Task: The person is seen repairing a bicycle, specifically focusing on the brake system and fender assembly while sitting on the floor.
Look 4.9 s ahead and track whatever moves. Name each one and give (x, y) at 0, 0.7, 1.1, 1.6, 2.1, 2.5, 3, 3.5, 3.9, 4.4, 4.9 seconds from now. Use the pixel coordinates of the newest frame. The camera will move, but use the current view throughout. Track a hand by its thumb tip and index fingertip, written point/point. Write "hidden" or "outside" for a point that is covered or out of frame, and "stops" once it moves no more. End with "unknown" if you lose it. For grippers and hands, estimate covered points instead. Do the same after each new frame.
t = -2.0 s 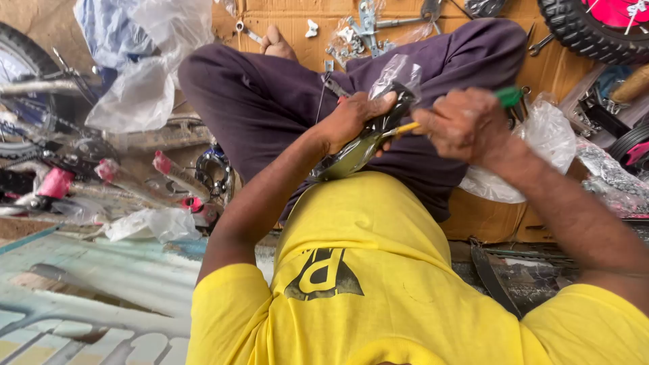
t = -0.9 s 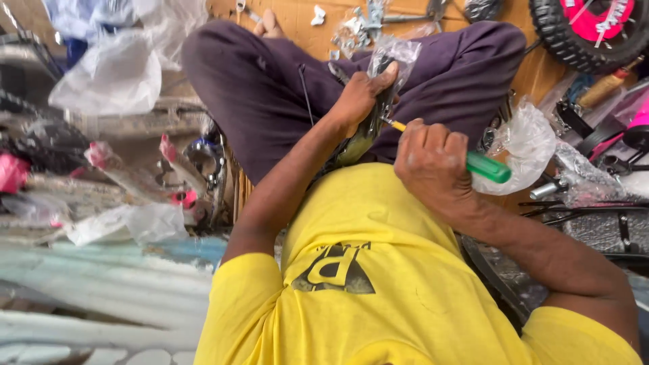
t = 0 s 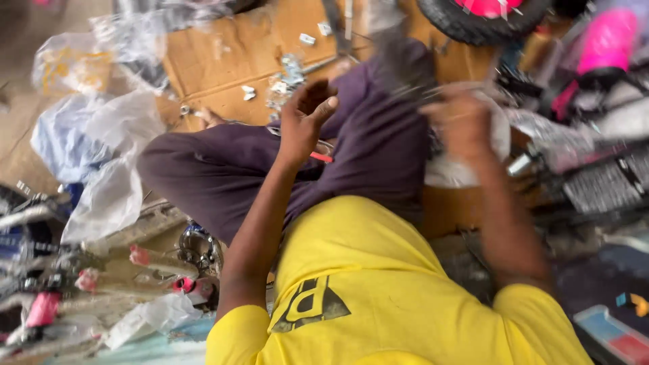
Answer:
black fender in plastic wrap: (398, 56) (546, 42) stops
green-handled screwdriver: (374, 99) outside hidden hidden hidden (373, 149) (371, 127) (330, 178) (382, 169) (448, 156) (430, 164)
short pink fender: hidden hidden outside (302, 17) (300, 125) (299, 140) (283, 145) (236, 146) (267, 155) (352, 170) (352, 167)
left hand: (336, 103)/(329, 90) (187, 34)/(186, 35) (199, 18)/(195, 20) (208, 38)/(175, 23) (319, 139)/(327, 118) (275, 122)/(323, 122) (275, 119)/(298, 119) (177, 115)/(211, 93) (259, 141)/(289, 125) (369, 139)/(378, 165) (368, 138)/(378, 166)
right hand: (428, 109)/(440, 100) outside outside (350, 10)/(348, 6) (389, 109)/(388, 112) (354, 149)/(346, 134) (357, 135)/(353, 122) (312, 185)/(304, 168) (355, 154)/(346, 147) (399, 157)/(397, 141) (389, 163)/(396, 162)

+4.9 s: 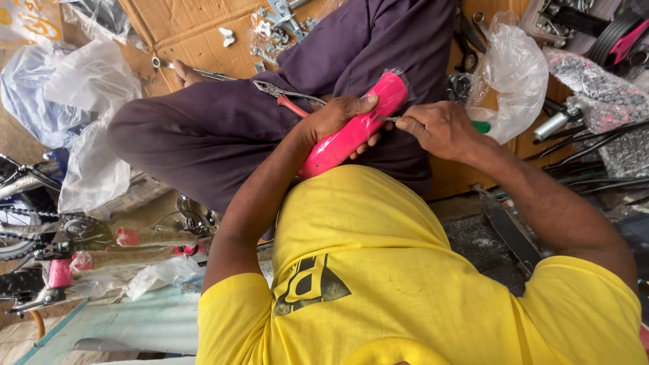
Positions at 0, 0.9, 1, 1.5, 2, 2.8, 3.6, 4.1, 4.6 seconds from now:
green-handled screwdriver: (446, 124) (453, 88) (459, 78) (467, 92) (443, 135) hidden outside stops
short pink fender: (355, 130) (355, 134) (357, 135) (357, 134) (356, 134) (215, 39) stops
left hand: (374, 94)/(385, 128) (378, 101)/(384, 133) (381, 104)/(385, 134) (377, 105)/(382, 133) (376, 103)/(380, 133) (168, 7)/(171, 24) (116, 28)/(115, 37) (211, 42)/(211, 46) (272, 70)/(282, 75)
right hand: (398, 123)/(406, 121) (394, 118)/(413, 111) (394, 118)/(406, 108) (407, 115)/(421, 115) (386, 143)/(393, 138) unknown

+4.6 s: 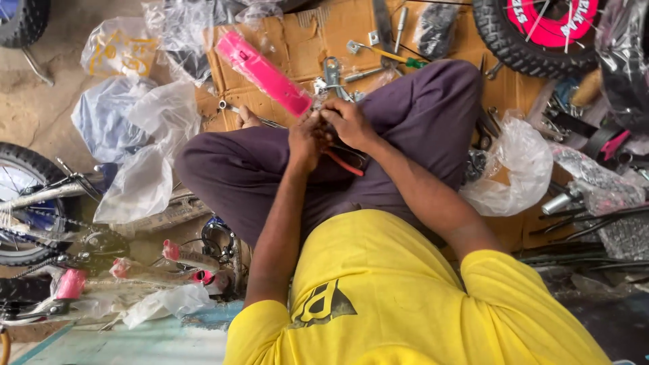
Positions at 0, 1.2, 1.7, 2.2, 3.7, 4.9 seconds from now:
left hand: (316, 111)/(324, 116) (322, 113)/(325, 119) (321, 117)/(327, 120) (319, 115)/(323, 123) (317, 118)/(322, 124) (253, 91)/(249, 91)
right hand: (325, 110)/(324, 110) (326, 112)/(323, 111) (327, 117)/(324, 115) (327, 113)/(324, 112) (326, 116)/(323, 115) (293, 92)/(289, 86)

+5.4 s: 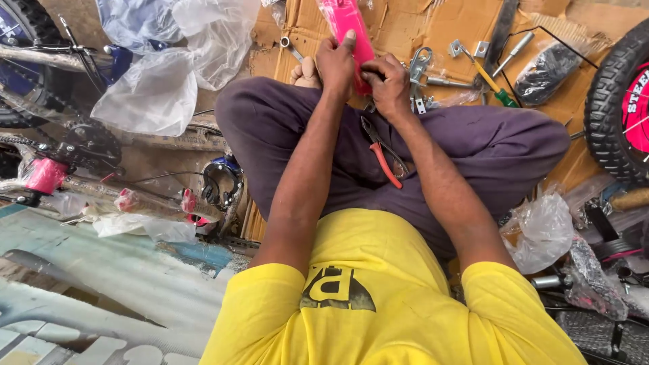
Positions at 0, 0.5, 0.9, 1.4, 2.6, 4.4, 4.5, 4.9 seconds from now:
short pink fender: (350, 35) (350, 40) (351, 40) (349, 40) (367, 24) (375, 36) (374, 38) (365, 51)
left hand: (350, 31)/(349, 42) (347, 36)/(348, 41) (348, 37)/(349, 43) (349, 36)/(352, 43) (370, 46)/(385, 38) (381, 48)/(390, 29) (383, 49)/(389, 31) (367, 61)/(372, 56)
right hand: (363, 75)/(364, 66) (368, 70)/(369, 64) (363, 73)/(364, 70) (361, 74)/(367, 69) (399, 39)/(399, 34) unknown

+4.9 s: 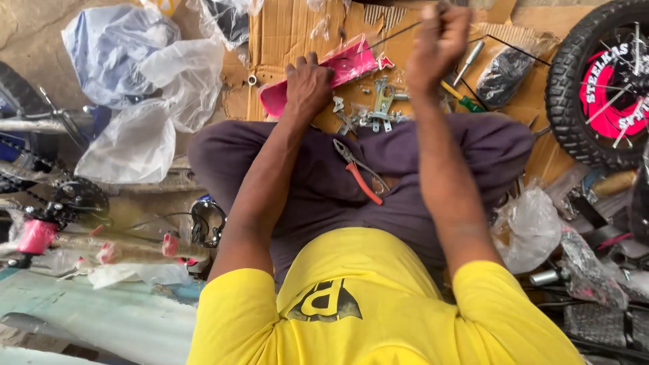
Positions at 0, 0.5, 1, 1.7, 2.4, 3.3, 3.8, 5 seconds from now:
black wire fender stay: (380, 43) (347, 64) (344, 73) (346, 64) (340, 66) (344, 63) (342, 62) (345, 52)
left hand: (326, 84)/(330, 79) (327, 87)/(329, 85) (332, 72)/(316, 75) (329, 76)/(327, 75) (327, 76)/(325, 75) (326, 72)/(324, 71) (323, 69)/(323, 69) (324, 64)/(320, 64)
right hand: (437, 6)/(441, 23) (403, 23)/(405, 31) (384, 39)/(389, 43) (353, 73)/(347, 68) (341, 73)/(336, 71) (342, 69)/(343, 67) (340, 71)/(343, 70) (335, 70)/(336, 63)

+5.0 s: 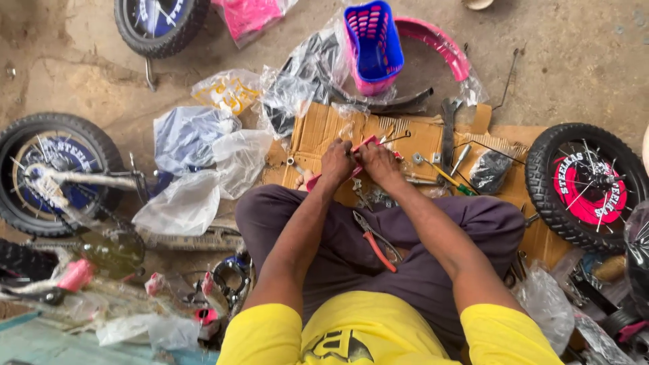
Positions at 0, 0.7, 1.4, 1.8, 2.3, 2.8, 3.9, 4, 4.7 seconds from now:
short pink fender: (347, 162) (348, 161) (347, 161) (346, 159) (346, 158) (351, 157) (355, 153) (364, 132) (366, 164)
black wire fender stay: (370, 145) (369, 145) (370, 145) (370, 142) (370, 142) (355, 146) (370, 135) (365, 126) (372, 153)
left hand: (353, 153)/(350, 152) (352, 152)/(349, 151) (352, 151)/(349, 150) (351, 149)/(348, 149) (352, 149)/(348, 148) (351, 144)/(347, 142) (368, 138)/(360, 144) (361, 126)/(357, 131) (352, 153)/(355, 143)
right hand: (362, 158)/(363, 153) (365, 152)/(366, 151) (366, 153)/(368, 154) (365, 152)/(368, 153) (364, 152)/(367, 149) (389, 153)/(396, 151) (369, 159)/(375, 150) (366, 167)/(377, 153) (396, 172)/(394, 162)

